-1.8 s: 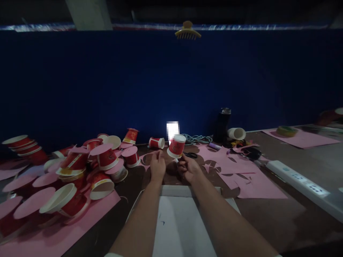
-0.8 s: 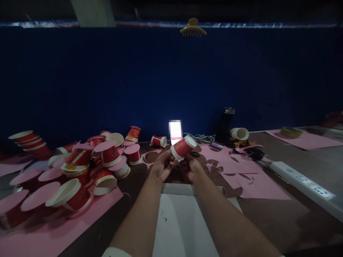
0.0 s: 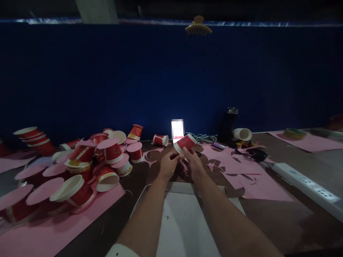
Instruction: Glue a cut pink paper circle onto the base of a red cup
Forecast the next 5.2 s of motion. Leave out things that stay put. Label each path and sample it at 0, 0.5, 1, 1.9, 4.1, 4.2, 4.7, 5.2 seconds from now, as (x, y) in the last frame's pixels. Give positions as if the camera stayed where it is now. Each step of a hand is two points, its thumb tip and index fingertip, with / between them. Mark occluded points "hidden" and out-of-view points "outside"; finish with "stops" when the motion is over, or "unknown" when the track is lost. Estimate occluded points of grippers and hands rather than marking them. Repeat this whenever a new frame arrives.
red paper cup: (185, 144) (186, 144) (184, 145) (183, 145) (165, 150) (164, 150) (166, 152) (163, 150)
pink paper scrap with circular cutouts: (221, 158) (221, 158) (221, 158) (221, 158) (221, 158) (221, 158) (235, 162) (238, 163)
left hand: (183, 156)/(181, 156) (190, 160)/(186, 156) (183, 154)/(183, 151) (182, 152)/(183, 147) (165, 158)/(164, 154) (165, 158)/(163, 156) (165, 159)/(164, 156) (163, 157)/(160, 155)
right hand: (184, 149)/(184, 146) (186, 148)/(185, 146) (185, 148)/(183, 147) (186, 147)/(183, 148) (174, 147)/(175, 144) (178, 144)/(181, 141) (210, 159)/(209, 157) (212, 147)/(211, 148)

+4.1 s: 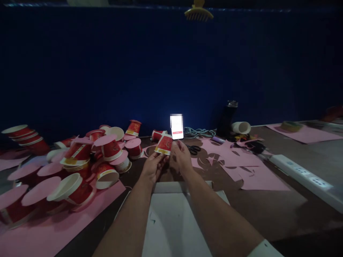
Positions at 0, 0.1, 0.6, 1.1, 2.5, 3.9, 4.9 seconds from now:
red paper cup: (165, 145) (164, 145) (166, 148) (163, 145) (152, 138) (194, 140) (174, 154)
pink paper scrap with circular cutouts: (222, 152) (222, 152) (235, 156) (238, 156) (180, 162) (173, 159) (163, 160)
left hand: (165, 153)/(164, 150) (165, 153)/(163, 151) (165, 154)/(165, 151) (163, 153)/(160, 150) (156, 148)/(156, 147) (161, 168)/(164, 163) (159, 170)/(162, 171)
right hand: (174, 142)/(175, 139) (178, 139)/(181, 135) (210, 153)/(209, 151) (212, 141)/(211, 143) (164, 174)/(165, 172) (192, 139)/(200, 134) (172, 155)/(177, 144)

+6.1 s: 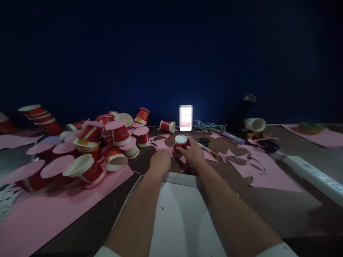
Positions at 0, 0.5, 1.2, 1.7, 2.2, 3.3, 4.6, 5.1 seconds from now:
pink paper scrap with circular cutouts: (170, 150) (170, 150) (170, 150) (170, 150) (170, 150) (184, 157) (183, 159) (185, 160)
left hand: (166, 159)/(168, 161) (166, 160)/(168, 160) (167, 160)/(168, 160) (162, 148)/(166, 142) (170, 138)/(170, 133) (164, 155)/(165, 157) (171, 137)/(167, 130) (183, 145)/(180, 134)
right hand: (178, 148)/(183, 138) (178, 148)/(183, 139) (178, 149)/(182, 139) (204, 130)/(203, 132) unknown

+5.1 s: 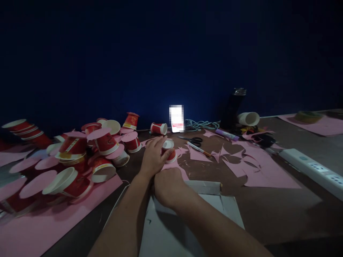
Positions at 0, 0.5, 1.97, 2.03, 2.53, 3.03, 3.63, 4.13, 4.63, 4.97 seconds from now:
pink paper scrap with circular cutouts: (173, 165) hidden (168, 169) (168, 169) (171, 167) (164, 162) (161, 168) (172, 158) stops
white marker pen: (199, 149) (199, 149) (199, 149) (199, 149) (199, 149) (199, 149) (199, 149) (194, 146) (193, 131) (185, 133)
left hand: (171, 149)/(168, 137) (170, 149)/(170, 140) (154, 143)/(157, 141) (156, 151)/(158, 152) (164, 173)/(167, 173) (157, 165)/(160, 163) (153, 156)/(155, 158) (151, 150)/(152, 148) (151, 145)/(154, 141) (175, 149)/(172, 145)

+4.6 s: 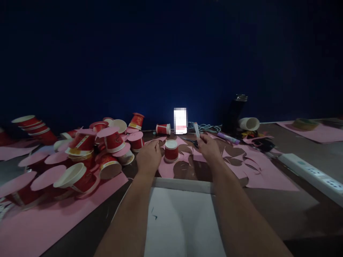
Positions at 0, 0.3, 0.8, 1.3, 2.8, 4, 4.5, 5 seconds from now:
white marker pen: (197, 133) (192, 133) (188, 136) (212, 139) (195, 140) hidden hidden (190, 145)
left hand: (158, 144)/(159, 141) (181, 148)/(178, 145) (183, 151)/(178, 158) (184, 152)/(178, 163) (173, 149)/(173, 139) (171, 149)/(174, 146) stops
right hand: (197, 138)/(195, 136) (187, 138)/(187, 137) (183, 137)/(182, 144) (204, 130)/(199, 137) (190, 140)/(188, 146) unknown

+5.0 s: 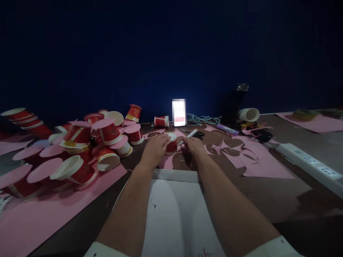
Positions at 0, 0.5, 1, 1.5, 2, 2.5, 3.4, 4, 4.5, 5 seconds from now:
red paper cup: (171, 143) (170, 144) (170, 144) (170, 144) (170, 144) (171, 145) (159, 138) (164, 144) (161, 141) (166, 144)
white marker pen: (189, 136) (189, 133) (181, 139) (181, 144) (180, 145) (187, 139) (180, 145) stops
left hand: (169, 141)/(173, 138) (161, 145)/(171, 138) (161, 147)/(171, 139) (158, 147)/(170, 139) (161, 146)/(169, 139) (170, 143)/(171, 140) (161, 136)/(153, 126) (166, 143)/(162, 131) (164, 140)/(158, 128) (169, 142)/(167, 132)
right hand: (183, 136)/(182, 141) (182, 136)/(184, 141) (178, 148)/(176, 148) (179, 145)/(177, 140) (180, 147)/(178, 142) (185, 141)/(182, 135) (179, 148)/(176, 142) (181, 148)/(181, 141) stops

